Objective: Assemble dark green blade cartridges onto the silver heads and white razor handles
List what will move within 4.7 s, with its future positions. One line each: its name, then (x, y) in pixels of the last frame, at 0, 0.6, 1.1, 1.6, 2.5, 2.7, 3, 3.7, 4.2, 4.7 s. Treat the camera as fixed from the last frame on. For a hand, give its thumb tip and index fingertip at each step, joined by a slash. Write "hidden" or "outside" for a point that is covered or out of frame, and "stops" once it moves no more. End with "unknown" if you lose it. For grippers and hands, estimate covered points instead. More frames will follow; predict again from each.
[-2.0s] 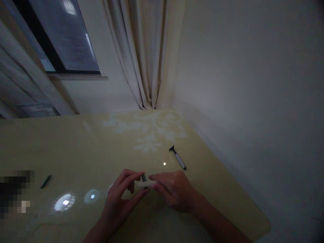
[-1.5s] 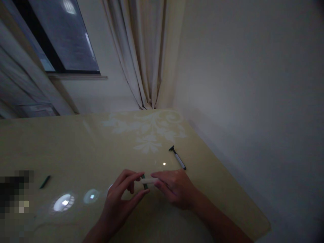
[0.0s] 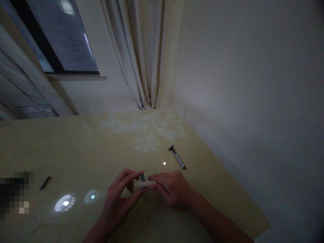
white brush with dark bristles: (150, 184) (193, 146) (191, 155) (191, 155) (188, 165) (181, 162) (162, 167) (113, 182) (107, 173) (107, 173)
razor handle with silver head: (178, 158) (178, 158) (178, 158) (178, 158) (178, 158) (176, 156) (161, 160) (119, 169) (133, 165) (158, 161)
dark green blade cartridge: (143, 179) (148, 171) (167, 154) (168, 155) (170, 154) (170, 154) (157, 158) (115, 171) (113, 170) (139, 172)
dark green blade cartridge: (171, 147) (171, 147) (171, 147) (171, 147) (171, 147) (171, 148) (155, 152) (116, 161) (128, 156) (148, 155)
left hand: (144, 184)/(144, 172) (149, 174)/(148, 165) (167, 156)/(163, 151) (167, 156)/(163, 151) (142, 179)/(132, 194) (139, 175)/(130, 191) (135, 174)/(130, 184) (107, 169)/(109, 173) (115, 172)/(116, 166) (141, 175)/(141, 169)
right hand: (154, 183)/(149, 179) (183, 141)/(179, 146) (180, 144)/(180, 146) (179, 146)/(179, 149) (183, 149)/(184, 149) (176, 154)/(178, 154) (162, 159)/(162, 158) (119, 172)/(122, 168) (134, 166)/(132, 164) (157, 163)/(154, 162)

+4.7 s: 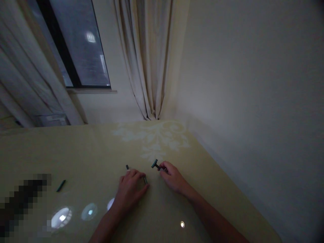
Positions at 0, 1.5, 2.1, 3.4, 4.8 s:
razor handle with silver head: (164, 169) (161, 181) (155, 179) (153, 196) (189, 156)
dark green blade cartridge: (145, 180) hidden (130, 177) stops
dark green blade cartridge: (154, 163) (149, 172) (143, 177) (144, 181) hidden
left hand: (147, 183)/(146, 177) (142, 194)/(139, 171) (144, 196)/(142, 177) (145, 210)/(147, 190) unknown
right hand: (162, 172)/(159, 170) (160, 187)/(149, 181) (156, 185)/(149, 181) (153, 200)/(156, 212) (186, 146)/(181, 154)

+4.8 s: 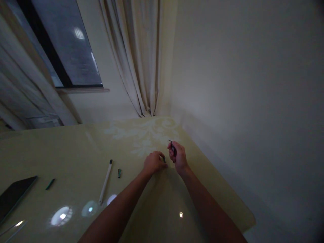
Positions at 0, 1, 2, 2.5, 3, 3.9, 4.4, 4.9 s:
razor handle with silver head: (173, 148) (151, 168) (136, 191) (133, 192) (134, 190) (134, 191) stops
dark green blade cartridge: (119, 173) (121, 175) (125, 189) (125, 191) (125, 191) (126, 193) stops
right hand: (172, 140)/(169, 148) (148, 159)/(146, 172) (135, 187)/(138, 204) (133, 188)/(138, 206) (134, 186)/(138, 206) (133, 188)/(137, 207) (134, 189)/(137, 209) (133, 191)/(137, 211)

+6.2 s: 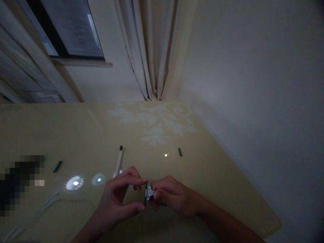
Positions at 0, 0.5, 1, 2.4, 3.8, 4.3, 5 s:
left hand: (143, 208)/(146, 183) (143, 206)/(144, 180) (144, 204)/(145, 178) (144, 211)/(147, 184) (146, 214)/(150, 180) stops
right hand: (155, 195)/(156, 212) (157, 194)/(155, 212) (158, 192)/(156, 210) (154, 200)/(154, 213) (154, 202)/(158, 209) (157, 200)/(160, 210) (158, 196)/(160, 209)

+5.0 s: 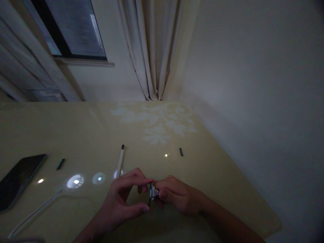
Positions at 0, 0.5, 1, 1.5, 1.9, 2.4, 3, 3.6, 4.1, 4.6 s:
white brush with dark bristles: (120, 164) (120, 164) (120, 164) (120, 164) (120, 164) (121, 163) (124, 164) (133, 162) (168, 164) (209, 148)
razor handle with silver head: (158, 193) (158, 193) (163, 177) (174, 170) (200, 151) (199, 150) (200, 159) stops
dark green blade cartridge: (150, 194) (151, 194) (160, 164) (167, 146) (189, 140) (187, 141) stops
left hand: (149, 210)/(152, 181) (151, 209)/(152, 182) (149, 174)/(146, 179) (150, 175)/(149, 180) (128, 162)/(121, 167) (123, 161)/(120, 164) (125, 162)/(124, 163) (135, 161)/(130, 161) (162, 160)/(160, 160) (176, 156)/(172, 147)
right hand: (160, 194)/(161, 207) (155, 198)/(165, 203) (161, 171)/(155, 178) (167, 150)/(163, 150) (188, 145)/(187, 146) (186, 147)/(186, 147) (183, 149)/(187, 150) (183, 149)/(188, 150) (173, 147)/(171, 151) (201, 131)/(196, 140)

